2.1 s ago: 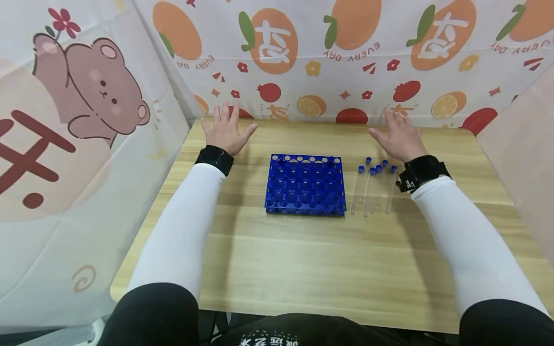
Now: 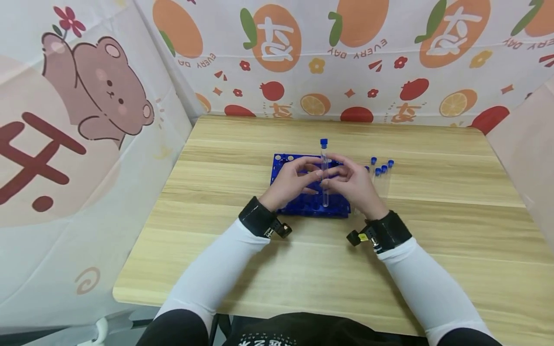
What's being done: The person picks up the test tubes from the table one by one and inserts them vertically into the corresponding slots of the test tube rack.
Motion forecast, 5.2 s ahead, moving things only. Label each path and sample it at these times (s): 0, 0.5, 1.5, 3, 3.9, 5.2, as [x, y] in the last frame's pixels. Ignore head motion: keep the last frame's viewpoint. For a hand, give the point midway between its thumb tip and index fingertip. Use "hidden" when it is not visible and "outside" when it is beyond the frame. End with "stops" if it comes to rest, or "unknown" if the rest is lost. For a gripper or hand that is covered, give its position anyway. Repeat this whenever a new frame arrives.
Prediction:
clear test tube with blue cap: [325, 173] [285, 141] [276, 147] stops
clear test tube with blue cap: [387, 183] [387, 183] [387, 183] [387, 183] [385, 156] [298, 124]
left hand: [309, 167] [273, 136] [264, 141] [263, 146] [257, 180] [259, 188]
right hand: [311, 167] [309, 178] [314, 184] [376, 180] [373, 151] [286, 119]

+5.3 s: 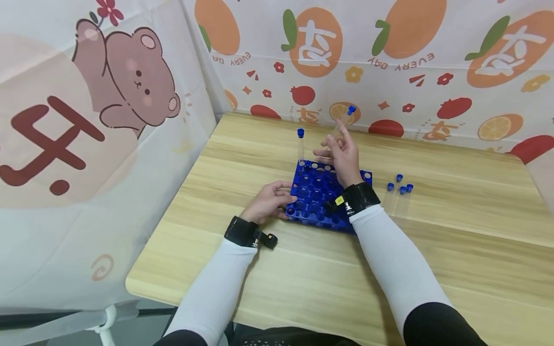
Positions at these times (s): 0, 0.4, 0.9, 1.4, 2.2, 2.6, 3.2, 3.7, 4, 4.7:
clear test tube with blue cap: [334, 134] [329, 134] [329, 137] [323, 137] [312, 156] [314, 156] stops
right hand: [319, 126] [314, 127] [318, 124] [310, 123] [300, 137] [299, 144] [300, 150] [300, 153] [299, 154] [297, 159]

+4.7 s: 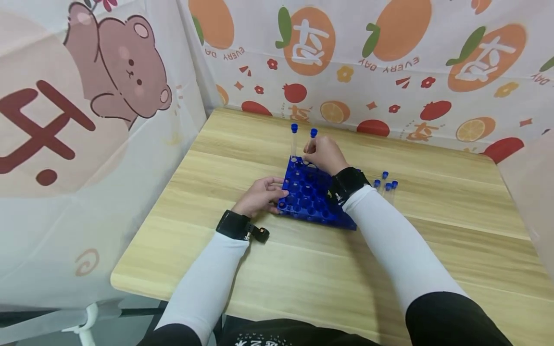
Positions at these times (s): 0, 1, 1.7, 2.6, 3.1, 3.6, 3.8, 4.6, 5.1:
clear test tube with blue cap: [391, 199] [391, 199] [391, 199] [399, 205] [404, 205] [404, 206] [405, 206] [410, 206] [414, 207]
right hand: [290, 156] [331, 150] [383, 185] [380, 188] [384, 189] [385, 187] [387, 186] [394, 185] [397, 185]

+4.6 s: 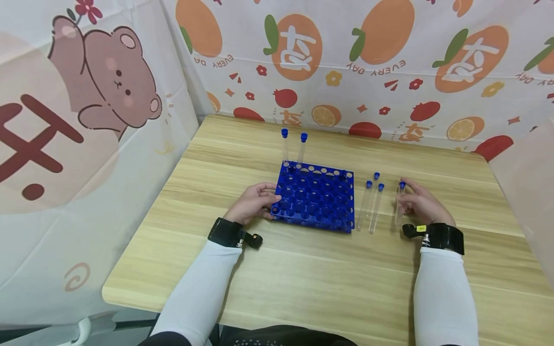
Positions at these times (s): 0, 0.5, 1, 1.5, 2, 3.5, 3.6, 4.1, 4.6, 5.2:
clear test tube with blue cap: [399, 208] [403, 206] [386, 188] [361, 167] [336, 157] [312, 163] [313, 161] stops
right hand: [387, 187] [389, 186] [383, 168] [352, 152] [325, 144] [299, 153] [300, 153] [298, 157] [297, 163] [297, 165]

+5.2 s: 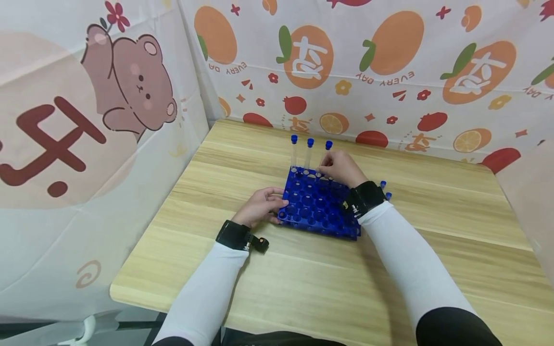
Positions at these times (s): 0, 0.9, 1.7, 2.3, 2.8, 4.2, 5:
clear test tube with blue cap: [388, 199] [388, 199] [388, 199] [388, 199] [386, 216] [385, 215] [392, 214]
right hand: [305, 170] [322, 163] [377, 182] [375, 192] [373, 195] [374, 197] [379, 195]

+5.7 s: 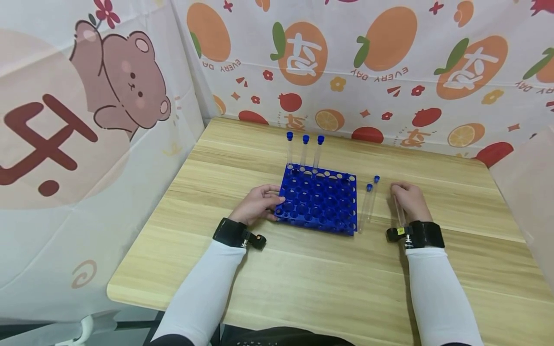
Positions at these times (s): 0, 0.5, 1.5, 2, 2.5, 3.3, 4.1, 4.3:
clear test tube with blue cap: [398, 209] [402, 200] [394, 180] [378, 177] [367, 175] [352, 166] [339, 159] [338, 160]
right hand: [379, 185] [388, 176] [377, 157] [359, 160] [351, 157] [343, 154] [331, 146] [328, 149]

